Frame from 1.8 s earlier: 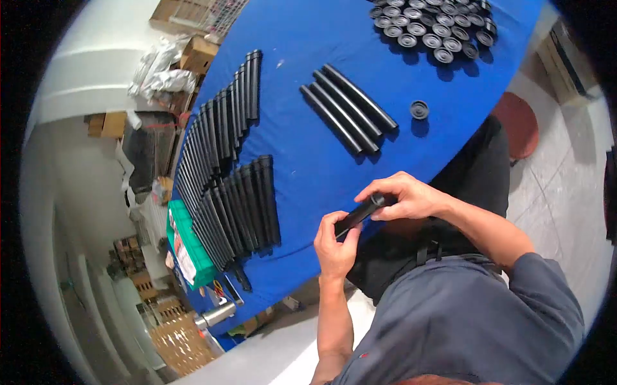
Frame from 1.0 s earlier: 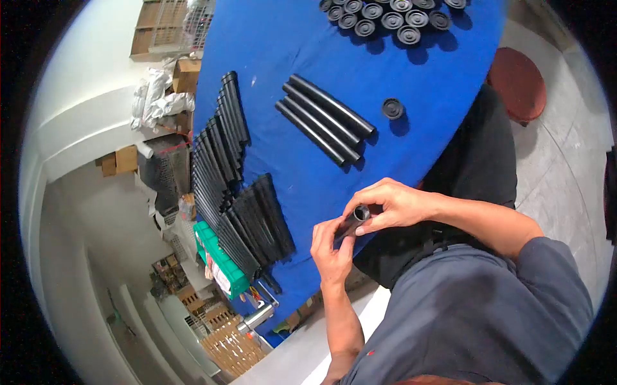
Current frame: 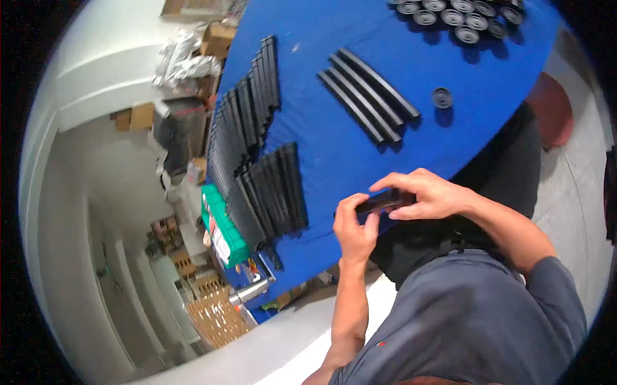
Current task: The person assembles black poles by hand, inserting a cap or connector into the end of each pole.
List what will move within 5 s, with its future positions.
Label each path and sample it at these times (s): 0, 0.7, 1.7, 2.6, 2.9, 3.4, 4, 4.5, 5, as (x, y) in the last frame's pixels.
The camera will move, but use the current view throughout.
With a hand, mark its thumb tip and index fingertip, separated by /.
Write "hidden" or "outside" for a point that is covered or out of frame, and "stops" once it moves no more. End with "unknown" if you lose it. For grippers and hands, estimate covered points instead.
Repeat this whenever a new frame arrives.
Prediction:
black pole: (374, 205) (379, 199) (335, 192) (338, 189) (339, 188) (338, 197) (339, 199) stops
round black cap: (442, 97) (442, 97) (407, 169) (399, 174) (396, 173) (396, 186) (395, 189) (392, 196) (396, 194)
left hand: (375, 208)/(363, 197) (368, 225)/(360, 213) (359, 187)/(357, 173) (366, 183)/(364, 171) (366, 181)/(366, 169) (354, 194)/(350, 184) (353, 197)/(348, 184) (353, 201)/(346, 189) (355, 203)/(348, 190)
right hand: (393, 217)/(378, 193) (392, 210)/(384, 192) (406, 187)/(399, 160) (393, 187)/(388, 166) (389, 187)/(385, 167) (383, 200)/(379, 179) (388, 200)/(379, 181) (378, 211)/(378, 188) (380, 209)/(381, 190)

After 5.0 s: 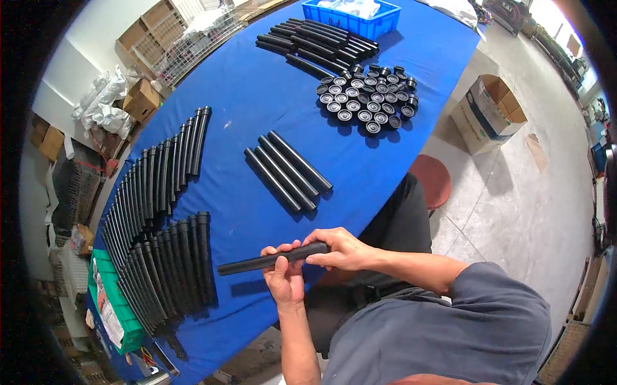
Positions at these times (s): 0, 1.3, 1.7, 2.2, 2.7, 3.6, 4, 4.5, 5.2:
right hand: (308, 260)/(305, 247) (314, 259)/(310, 239) (315, 256)/(310, 239) (319, 263)/(311, 247) (317, 260)/(309, 242) (321, 260)/(314, 243) stops

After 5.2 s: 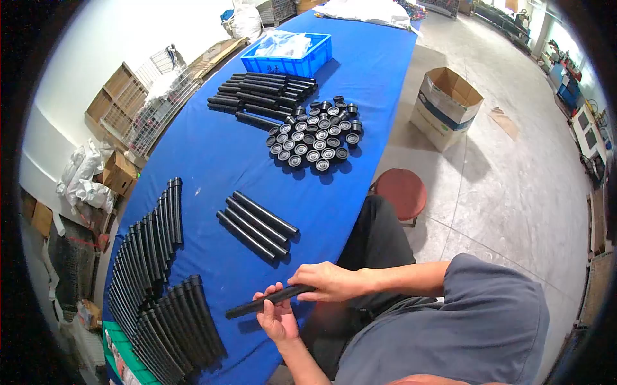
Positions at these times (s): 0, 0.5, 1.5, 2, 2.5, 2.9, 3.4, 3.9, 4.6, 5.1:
black pole: (267, 302) (272, 298) (207, 316) stops
black pole: (246, 235) (246, 235) (246, 235) (246, 235) (246, 235) (246, 235) (231, 260) (228, 264) (233, 268) (272, 316)
round black cap: (322, 166) (322, 166) (322, 166) (322, 166) (322, 166) (322, 166) (322, 166) (316, 169) (317, 222) (317, 222)
left hand: (265, 302)/(261, 292) (274, 303)/(261, 292) (195, 337)/(183, 332) (165, 334)/(159, 335) (166, 335)/(154, 334) (247, 266)/(232, 250) (237, 263)/(219, 257) (237, 264)/(224, 260) (243, 268)/(236, 264) (271, 313)/(265, 310)
right hand: (301, 300)/(292, 284) (299, 293)/(293, 279) (290, 299)/(282, 285) (291, 295)/(286, 285) (292, 296)/(287, 286) (294, 295)/(291, 287) (319, 191)/(312, 169) (324, 179)/(317, 173) (321, 233)/(312, 198) (294, 309)/(271, 299)

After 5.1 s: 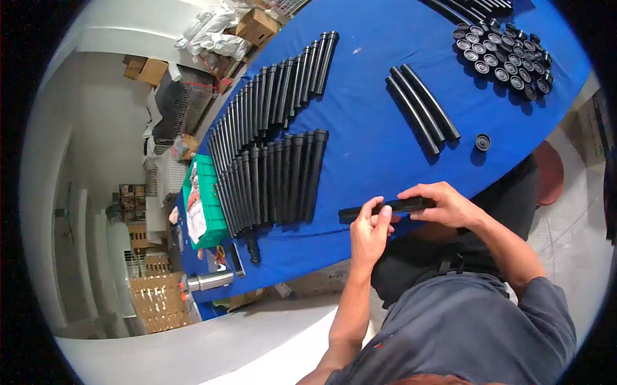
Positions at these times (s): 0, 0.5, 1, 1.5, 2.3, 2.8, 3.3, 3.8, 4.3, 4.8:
black pole: (386, 209) (405, 199) (407, 199) (374, 199) (407, 195) (409, 199) (386, 194) (376, 187) stops
round black cap: (482, 142) (482, 142) (482, 142) (482, 142) (482, 142) (482, 142) (482, 142) (456, 175) (433, 182) (432, 182)
left hand: (389, 207)/(382, 199) (394, 208)/(388, 195) (395, 214)/(389, 197) (383, 202)/(370, 186) (395, 203)/(389, 187) (398, 209)/(392, 198) (397, 197)/(401, 186) (403, 189)/(395, 174) stops
right hand: (414, 216)/(400, 193) (427, 211)/(410, 184) (428, 208)/(417, 188) (423, 222)/(410, 176) (423, 209)/(413, 184) (424, 205)/(419, 187) (445, 199)/(450, 167) (454, 188)/(456, 166) (430, 195)/(429, 173) (425, 194)/(424, 174)

